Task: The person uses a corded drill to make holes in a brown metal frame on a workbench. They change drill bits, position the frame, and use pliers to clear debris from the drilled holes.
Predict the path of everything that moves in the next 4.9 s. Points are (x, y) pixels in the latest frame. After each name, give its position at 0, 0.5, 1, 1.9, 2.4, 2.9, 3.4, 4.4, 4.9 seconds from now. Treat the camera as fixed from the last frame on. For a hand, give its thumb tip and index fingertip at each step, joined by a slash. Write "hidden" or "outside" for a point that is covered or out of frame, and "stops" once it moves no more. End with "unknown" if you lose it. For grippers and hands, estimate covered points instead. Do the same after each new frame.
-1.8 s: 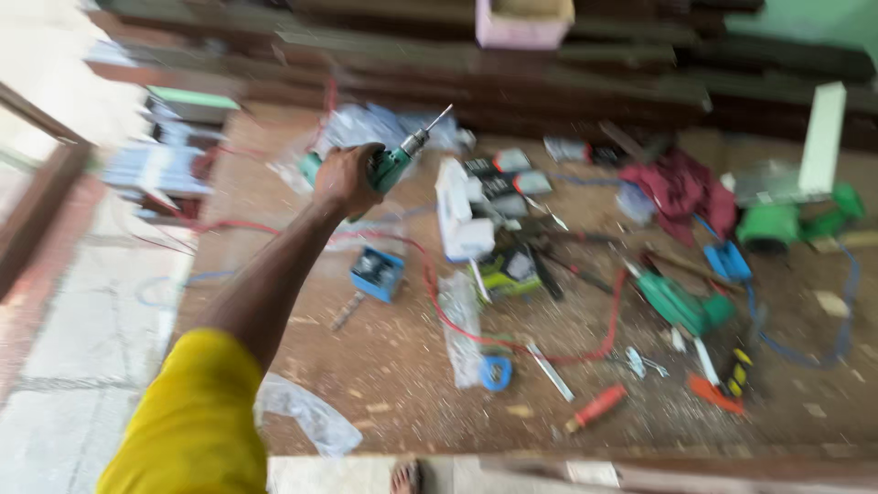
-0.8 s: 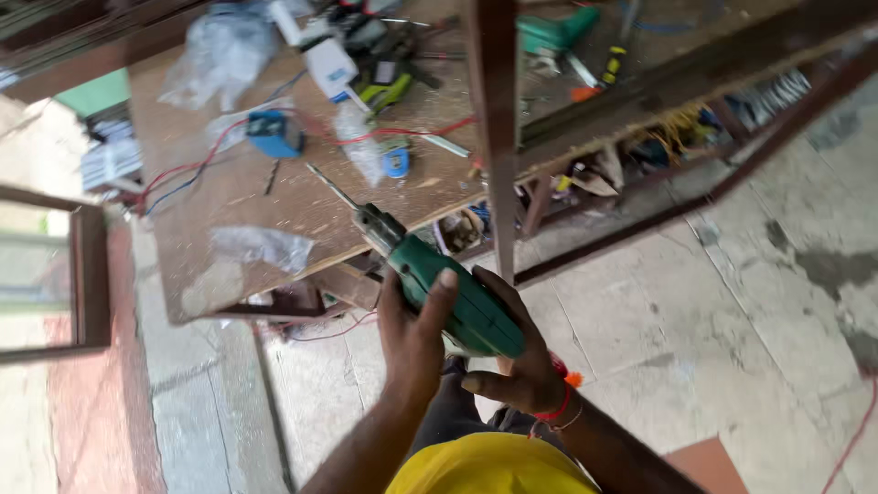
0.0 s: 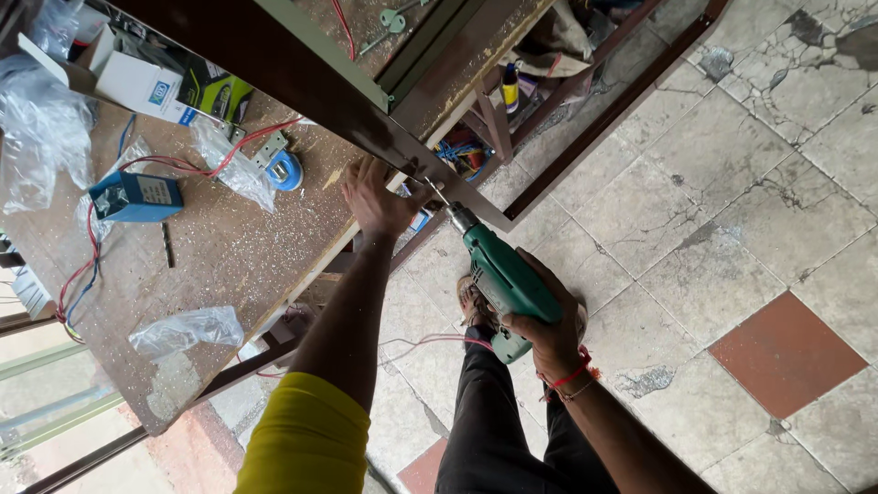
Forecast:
green corded drill: (508, 279) (512, 265) (518, 262) (548, 229) (520, 253) (502, 262) (510, 253) (505, 247) (513, 247)
left hand: (435, 187)/(393, 162) (438, 174)/(397, 159) (354, 114)/(338, 77) (362, 93)/(344, 51) (357, 93)/(334, 57) (358, 90)/(339, 55) (359, 89)/(327, 50) (361, 87)/(331, 48) (363, 91)/(338, 52)
right hand: (510, 320)/(519, 260) (518, 315)/(525, 246) (524, 309)/(526, 241) (568, 267)/(543, 204) (530, 303)/(528, 232) (511, 303)/(510, 237) (522, 290)/(516, 226) (512, 284)/(510, 221) (519, 288)/(519, 224)

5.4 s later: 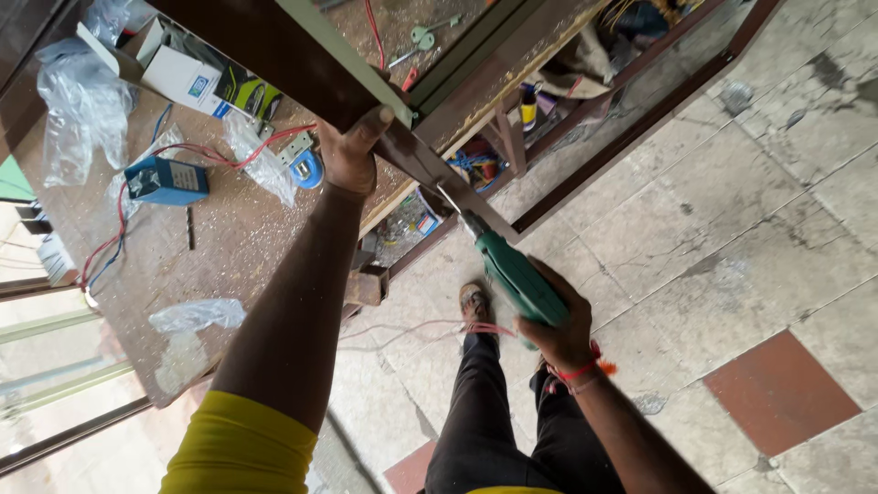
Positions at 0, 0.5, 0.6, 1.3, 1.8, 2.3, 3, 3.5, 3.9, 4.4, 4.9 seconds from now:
green corded drill: (519, 277) (491, 355) (463, 376) outside (111, 128) (134, 135) (101, 142) stops
green corded drill: hidden outside outside outside outside outside (89, 135) (93, 364) (113, 334) (114, 324) (114, 326)
short dark drill bit: hidden hidden hidden hidden hidden hidden hidden outside (27, 264) (55, 238) (85, 248)
red power cord: (263, 144) (263, 144) (263, 144) (263, 144) (263, 144) (263, 144) outside (234, 165) (254, 172) stops
left hand: (387, 115)/(376, 85) (437, 285)/(454, 296) (410, 289)/(419, 305) outside (175, 117)/(170, 110) (161, 139)/(123, 114) (103, 214)/(157, 171) (74, 336)/(112, 296) (90, 259)/(107, 275) (86, 245)/(99, 263) (92, 268)/(102, 266)
right hand: (525, 319)/(534, 261) (508, 398)/(504, 319) (486, 414)/(469, 339) (314, 289)/(305, 241) (340, 115)/(355, 87) outside (134, 158)/(130, 70) (225, 315)/(116, 303) (215, 298)/(167, 283) (215, 299)/(175, 281) (208, 296)/(170, 279)

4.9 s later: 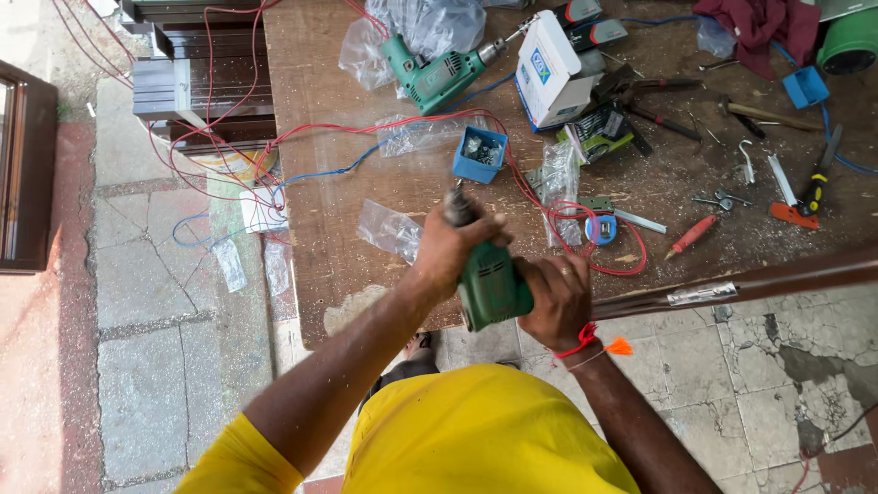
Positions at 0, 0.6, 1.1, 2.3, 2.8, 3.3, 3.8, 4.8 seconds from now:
green corded drill: (490, 281) (414, 355) (403, 364) (391, 340) (408, 337) (411, 345) (410, 344) (434, 299)
small clear plastic bag: (390, 229) (358, 267) (278, 216) (218, 261) stops
long thick drill bit: (454, 200) (454, 200) (454, 200) (454, 200) (454, 200) (437, 213) (437, 217) (458, 216)
short dark drill bit: (458, 187) (361, 283) (355, 296) (374, 262) hidden hidden hidden hidden
left hand: (500, 222)/(487, 219) (415, 309)/(405, 319) (404, 318)/(394, 330) (412, 294)/(404, 304) (432, 289)/(425, 298) (438, 303)/(427, 315) (438, 302)/(430, 312) (469, 267)/(454, 267)
right hand: (523, 288)/(520, 261) (408, 271)/(401, 259) (341, 170)/(339, 143) (433, 220)/(426, 204) (450, 212)/(466, 215) (431, 213)/(435, 204) (434, 218)/(441, 206) (459, 217)/(453, 220)

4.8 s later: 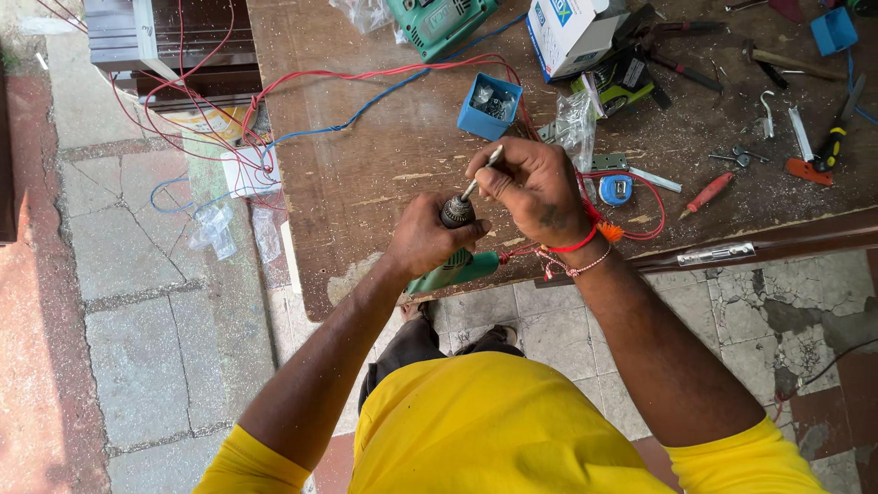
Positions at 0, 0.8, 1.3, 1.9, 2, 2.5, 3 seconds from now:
green corded drill: (454, 263) (477, 201) (489, 204) (486, 203) (488, 206) (685, 311) (718, 401)
long thick drill bit: (481, 173) (445, 23) (457, 38) (437, 43) (439, 53) (688, 132) (734, 308)
red power cord: (617, 172) (612, 161) (619, 160) (618, 158) (617, 161) (783, 234) (645, 284)
left hand: (487, 229)/(470, 229) (500, 116)/(485, 122) (518, 112)/(503, 128) (503, 121)/(488, 129) (499, 122)/(484, 131) (650, 229)/(667, 208) outside
right hand: (481, 173)/(474, 177) (500, 223)/(512, 169) (515, 219)/(525, 187) (522, 223)/(526, 200) (522, 223)/(527, 199) (659, 366)/(711, 289) (730, 426)/(721, 382)

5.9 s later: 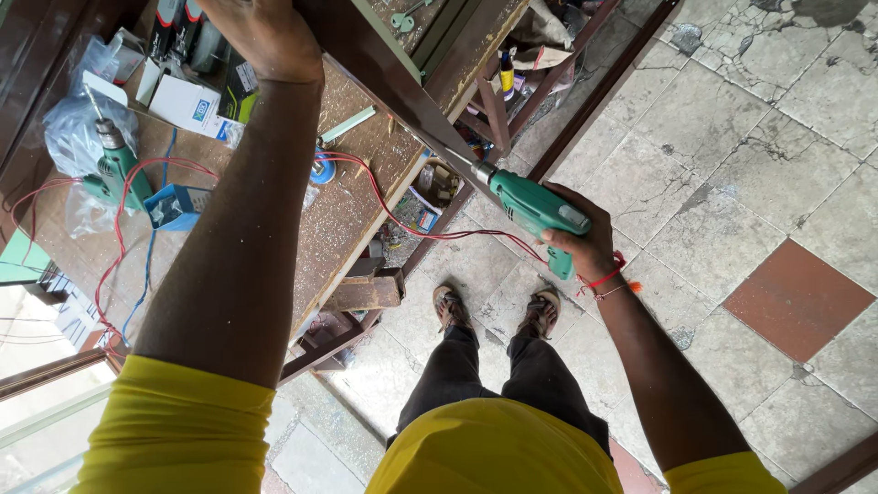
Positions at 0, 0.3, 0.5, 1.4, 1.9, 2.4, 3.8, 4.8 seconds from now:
green corded drill: (538, 210) (533, 216) (537, 217) (531, 206) (534, 238) (545, 216) (554, 198) (560, 234)
right hand: (548, 233)/(548, 188) (545, 241)/(544, 196) (546, 247)/(548, 197) (542, 237)/(544, 186) (537, 263)/(546, 215) (550, 243)/(551, 196) (560, 220)/(550, 179) (573, 241)/(560, 203)

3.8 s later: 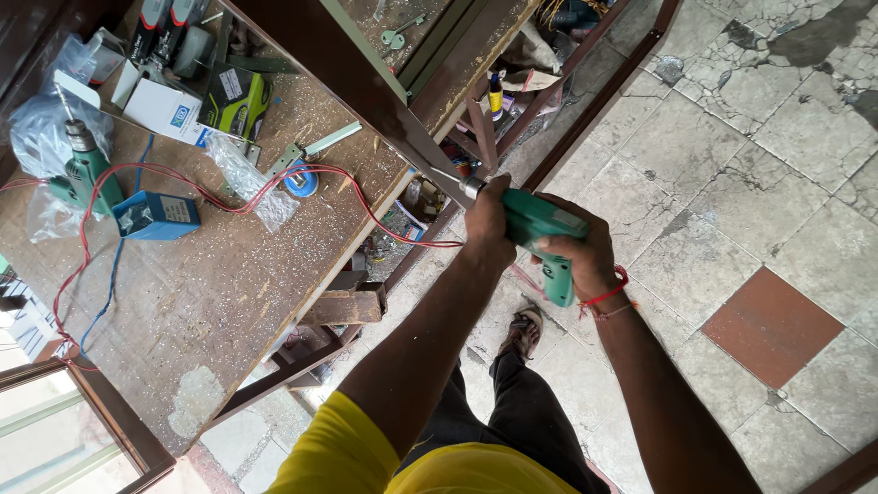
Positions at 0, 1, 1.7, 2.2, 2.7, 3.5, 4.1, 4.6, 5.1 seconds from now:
green corded drill: (538, 222) (543, 259) (633, 224) (545, 262) (532, 247) (530, 236) stops
long thick drill bit: (444, 174) (454, 181) (622, 109) (466, 191) (449, 182) stops
red power cord: (384, 228) (384, 232) (449, 196) (342, 323) (326, 310) stops
left hand: (505, 180)/(511, 188) (596, 220)/(582, 149) (500, 188)/(509, 180) (450, 274)/(453, 267) (485, 202)/(504, 208) stops
right hand: (544, 245)/(535, 203) (555, 266)/(544, 227) (669, 247)/(621, 211) (564, 285)/(554, 244) (544, 267)/(538, 230) (534, 261)/(535, 216) (534, 263)/(533, 221) (541, 258)/(536, 220) (540, 258)/(533, 221)

